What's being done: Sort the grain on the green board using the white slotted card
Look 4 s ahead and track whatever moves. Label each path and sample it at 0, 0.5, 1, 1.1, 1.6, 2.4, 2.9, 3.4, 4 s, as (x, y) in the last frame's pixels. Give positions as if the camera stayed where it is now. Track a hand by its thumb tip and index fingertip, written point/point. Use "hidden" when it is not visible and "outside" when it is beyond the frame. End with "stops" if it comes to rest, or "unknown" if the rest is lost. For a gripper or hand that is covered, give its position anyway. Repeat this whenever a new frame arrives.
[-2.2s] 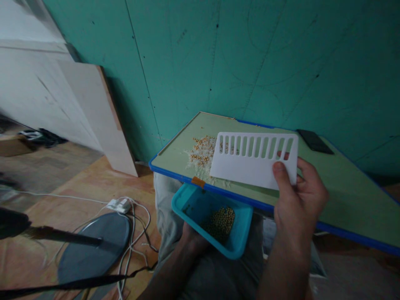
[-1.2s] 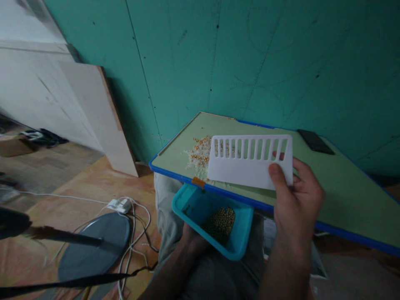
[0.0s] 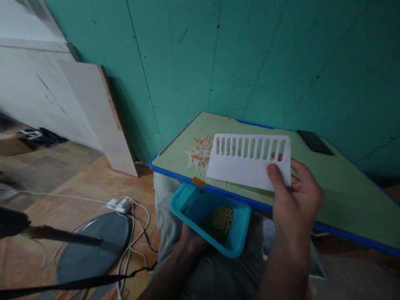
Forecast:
white slotted plastic card: (250, 161) (253, 163) (252, 165) (252, 163) (249, 163) (271, 159) (270, 160) (265, 162) (265, 162)
right hand: (264, 162)/(274, 159) (268, 162)/(277, 158) (269, 162)/(274, 158) (270, 161)/(277, 157) (266, 162)/(272, 157) (284, 164)/(298, 161) (282, 164)/(294, 160) stops

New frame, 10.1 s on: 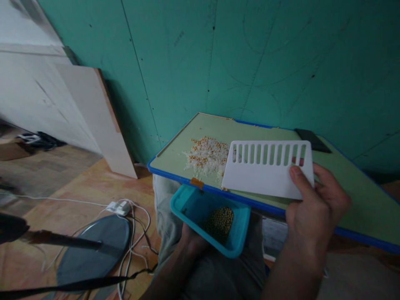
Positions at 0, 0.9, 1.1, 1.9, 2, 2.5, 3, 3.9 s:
white slotted plastic card: (269, 168) (270, 169) (269, 168) (285, 169) (286, 169) (287, 168) (284, 169) (287, 166)
left hand: (204, 195)/(218, 189) (201, 198)/(214, 199) (203, 200)/(213, 202) (201, 200)/(204, 203) (201, 200)/(207, 201) (201, 201)/(207, 202) (200, 198)/(211, 197) (198, 198)/(209, 202)
right hand: (287, 163)/(298, 162) (287, 164)/(301, 162) (286, 162)/(298, 160) (308, 167)/(318, 164) (308, 167)/(319, 165) (309, 169)/(321, 165) (308, 167)/(321, 166) (305, 168)/(322, 166)

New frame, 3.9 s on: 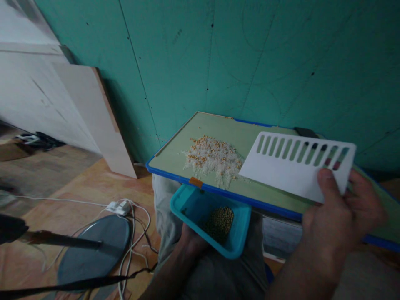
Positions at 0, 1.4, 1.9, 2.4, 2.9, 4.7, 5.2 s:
white slotted plastic card: (297, 165) (294, 167) (290, 170) (295, 164) (280, 162) (272, 166) (272, 166)
right hand: (318, 168)/(336, 165) (316, 165)/(331, 161) (313, 165)/(328, 163) (315, 166)/(329, 163) (298, 164)/(308, 159) (293, 164)/(302, 158) (293, 164)/(301, 159)

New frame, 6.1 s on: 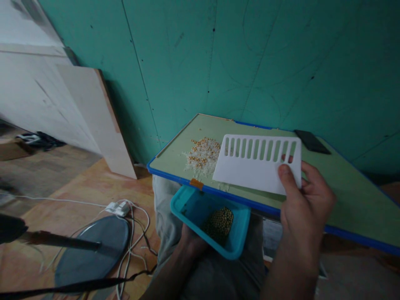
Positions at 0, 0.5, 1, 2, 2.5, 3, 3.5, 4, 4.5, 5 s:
white slotted plastic card: (259, 163) (259, 167) (264, 165) (277, 161) (277, 161) (287, 161) (279, 161) (271, 162) (270, 160) (267, 160)
left hand: (201, 201)/(216, 200) (201, 200)/(216, 199) (201, 202)/(210, 203) (200, 202)/(208, 202) (201, 201)/(213, 199) (200, 201)/(209, 201) (199, 202)/(205, 204) (198, 201)/(206, 202) (200, 203)/(208, 202) (200, 198)/(213, 201)
right hand: (275, 162)/(283, 159) (276, 162)/(284, 158) (282, 161)/(292, 158) (292, 164)/(302, 160) (293, 164)/(305, 160) (298, 167)/(310, 160) (294, 164)/(306, 157) (288, 162)/(299, 157) (284, 163)/(294, 156) (280, 163)/(292, 156)

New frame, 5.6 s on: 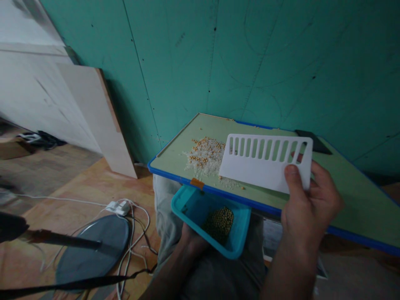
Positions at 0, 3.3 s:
white slotted plastic card: (267, 163) (289, 169)
right hand: (283, 163)/(293, 156) (306, 170)/(327, 167)

